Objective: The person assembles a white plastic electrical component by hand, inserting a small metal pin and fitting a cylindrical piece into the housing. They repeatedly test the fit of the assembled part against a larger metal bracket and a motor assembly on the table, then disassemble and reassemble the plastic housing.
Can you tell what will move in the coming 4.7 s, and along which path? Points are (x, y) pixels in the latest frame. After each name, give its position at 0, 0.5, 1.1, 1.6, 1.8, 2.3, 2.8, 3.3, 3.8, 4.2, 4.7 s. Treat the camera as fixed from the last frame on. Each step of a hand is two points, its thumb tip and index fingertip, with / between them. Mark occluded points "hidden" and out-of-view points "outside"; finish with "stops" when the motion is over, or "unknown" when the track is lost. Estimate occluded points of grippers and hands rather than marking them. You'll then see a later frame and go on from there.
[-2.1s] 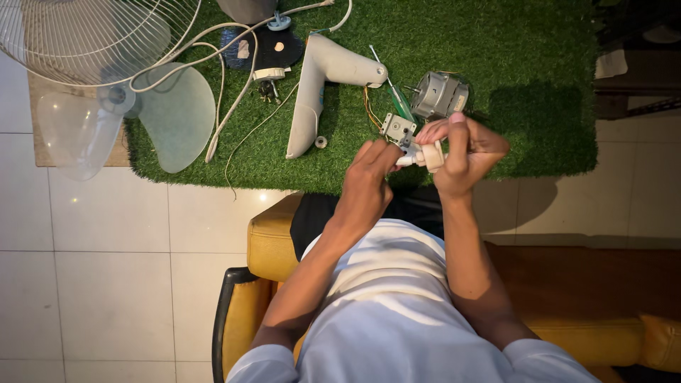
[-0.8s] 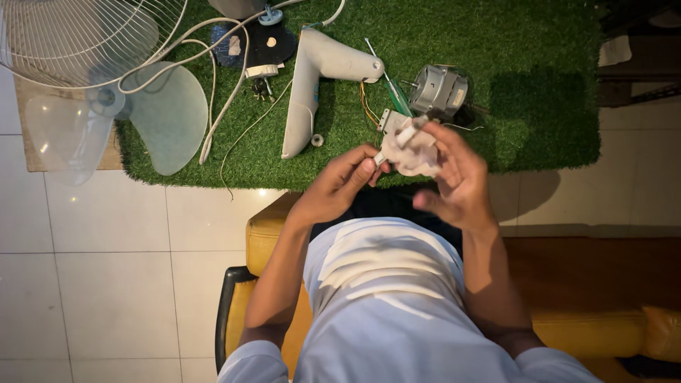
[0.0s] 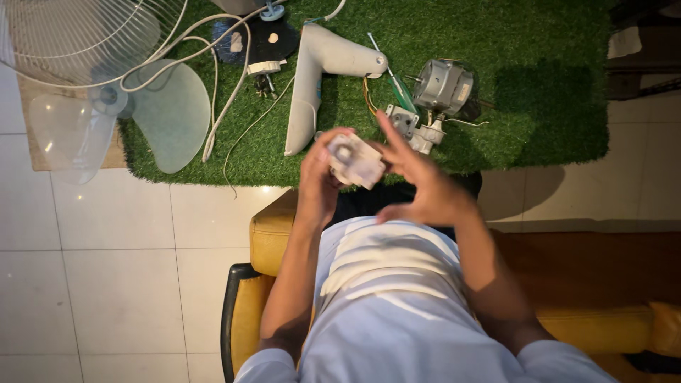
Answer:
white plastic gearbox housing with knob shaft: (355, 162) (310, 164) (275, 163) (279, 169) (271, 173) (290, 170) (284, 175) (284, 173) (281, 174) (242, 175) (289, 173)
grey metal bracket plate: (402, 120) (395, 118) (388, 116) (388, 124) (386, 120) (362, 119) stops
left hand: (325, 147)/(350, 130) (281, 153)/(311, 138) (247, 159)/(273, 142) (250, 165)/(276, 147) (242, 169)/(268, 151) (259, 166)/(287, 148) (255, 173)/(282, 155) (254, 170)/(283, 151) (251, 172)/(278, 153) (213, 178)/(235, 158) (257, 173)/(282, 154)
right hand: (368, 184)/(392, 105) (371, 133)/(369, 123) (399, 117)/(392, 107) (395, 134)/(392, 112) (398, 128)/(396, 109) (375, 100)/(375, 90) (381, 97)/(373, 94) (389, 102)/(381, 112) (396, 115)/(382, 121) (377, 105)/(347, 99) (365, 115)/(362, 110)

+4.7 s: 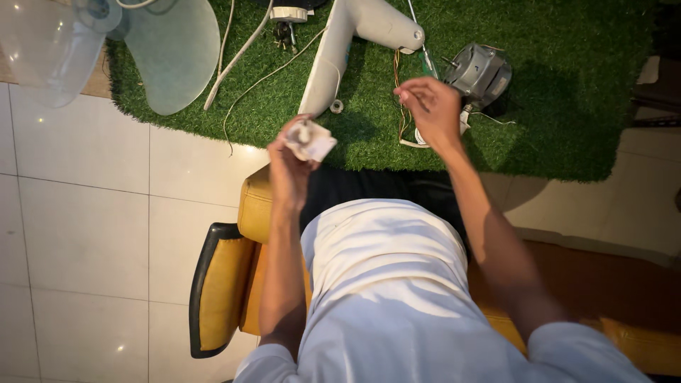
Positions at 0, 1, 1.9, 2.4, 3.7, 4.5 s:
white plastic gearbox housing with knob shaft: (311, 141) (388, 188) (388, 182) (390, 178) (412, 167) (414, 168)
left hand: (277, 136)/(305, 118) (382, 156)/(391, 148) (382, 154)/(384, 159) (380, 145)/(388, 141) (409, 186)/(399, 136) (394, 154)/(400, 146)
right hand: (402, 92)/(400, 86) (396, 175)/(398, 165) (393, 174)/(396, 161) (397, 177)/(400, 167) (427, 166)/(434, 157) (425, 175)/(431, 170)

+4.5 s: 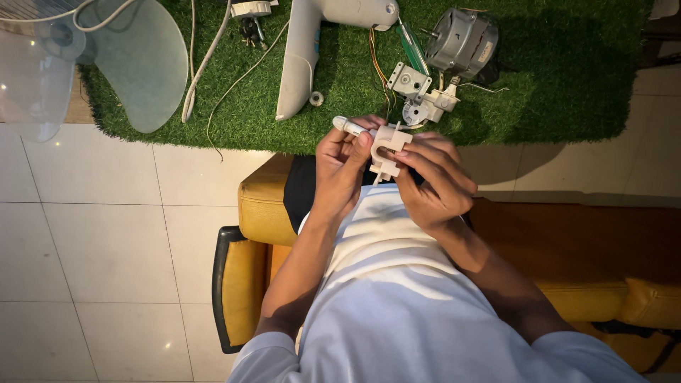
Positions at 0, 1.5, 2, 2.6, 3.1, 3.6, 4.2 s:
white plastic gearbox housing with knob shaft: (388, 149) (391, 142) (395, 142) stops
left hand: (365, 137)/(373, 127) (351, 118)/(372, 109) (356, 120)/(376, 112) (354, 116)/(373, 109) (356, 115)/(376, 107) (367, 115)/(389, 110) (367, 113)/(391, 112)
right hand: (400, 155)/(403, 150) (388, 155)/(397, 148) (393, 156)/(401, 152) (392, 149)/(394, 141) (386, 144)/(397, 135) (390, 139)/(410, 101) (392, 139)/(416, 105)

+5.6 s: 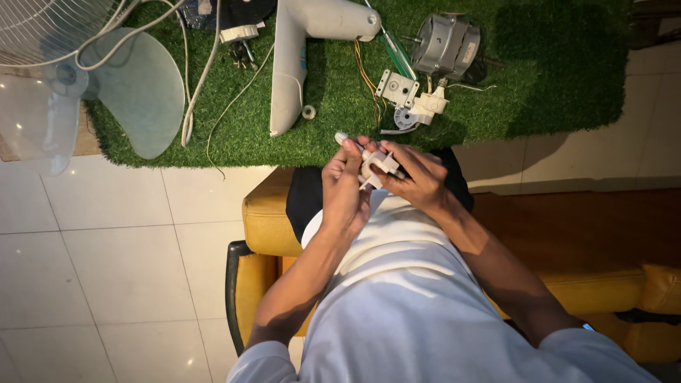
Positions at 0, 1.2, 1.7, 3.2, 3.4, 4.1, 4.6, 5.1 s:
white plastic gearbox housing with knob shaft: (379, 168) (371, 155) (366, 151) (370, 145) (366, 140) (357, 134) (351, 83) (347, 64)
left hand: (347, 142)/(369, 144) (346, 137)/(360, 132) (337, 130)/(347, 129) (348, 133)/(355, 123) (343, 128)/(352, 116) (337, 124)/(349, 107) (344, 79)/(340, 63) (342, 70)/(333, 63)
right hand: (374, 163)/(388, 141) (370, 153)/(384, 127) (363, 151)/(379, 118) (377, 146)/(385, 144) (372, 145)/(377, 132) (361, 141)/(352, 133) (377, 121)/(374, 103) (395, 115)/(396, 102)

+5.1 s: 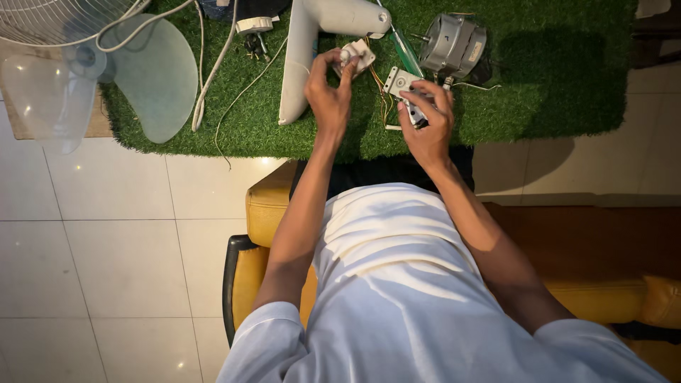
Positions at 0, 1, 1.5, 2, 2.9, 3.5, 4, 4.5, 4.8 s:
white plastic gearbox housing with knob shaft: (358, 56) (358, 81) (369, 89) (387, 97) (280, 141) (296, 128) (343, 125) (344, 120) (359, 116)
grey metal bracket plate: (403, 84) (409, 82) (407, 110) (399, 117) (370, 77) (381, 76) stops
small white cylindrical gear: hidden hidden hidden hidden hidden (345, 110) (347, 130) (352, 127) (365, 124)
left hand: (352, 62)/(344, 56) (336, 66)/(350, 60) (345, 76)/(348, 70) (366, 76)/(365, 75) (249, 128)/(266, 127) (265, 120)/(283, 122) (312, 111)/(324, 117) (313, 112)/(328, 107) (333, 115)/(341, 101)
right hand: (401, 107)/(403, 93) (401, 101)/(424, 73) (399, 117)/(409, 83) (391, 133)/(409, 89) (361, 94)/(361, 72) (350, 122)/(351, 108) (352, 139)/(352, 124) (352, 145)/(366, 106) (351, 142)/(372, 98)

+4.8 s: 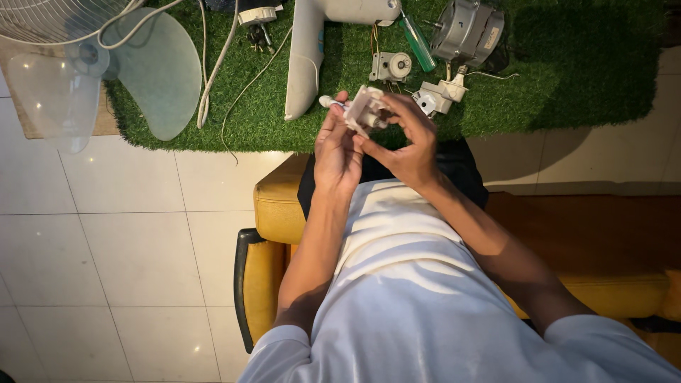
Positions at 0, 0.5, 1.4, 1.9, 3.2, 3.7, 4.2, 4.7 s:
white plastic gearbox housing with knob shaft: (365, 111) (366, 117) (334, 120) (317, 122) (339, 122) (363, 107) (367, 108) (372, 107)
grey metal bracket plate: (389, 67) (389, 67) (389, 67) (389, 67) (421, 62) (407, 103) (390, 119) (383, 127)
small white cylindrical gear: (371, 119) (372, 124) (342, 120) (325, 121) (345, 121) (370, 107) hidden hidden
left hand: (338, 109)/(347, 93) (334, 105)/(341, 102) (311, 111)/(323, 105) (306, 117)/(311, 108) (322, 119)/(330, 110) (331, 98)/(340, 99) (328, 98)/(324, 93) (335, 100)/(328, 96)
right hand: (357, 139)/(379, 93) (365, 136)/(385, 94) (380, 120)/(384, 91) (359, 128)/(353, 117) (445, 51)/(415, 50) (435, 98)/(405, 87) (417, 112)/(394, 106) (406, 115)/(384, 108)

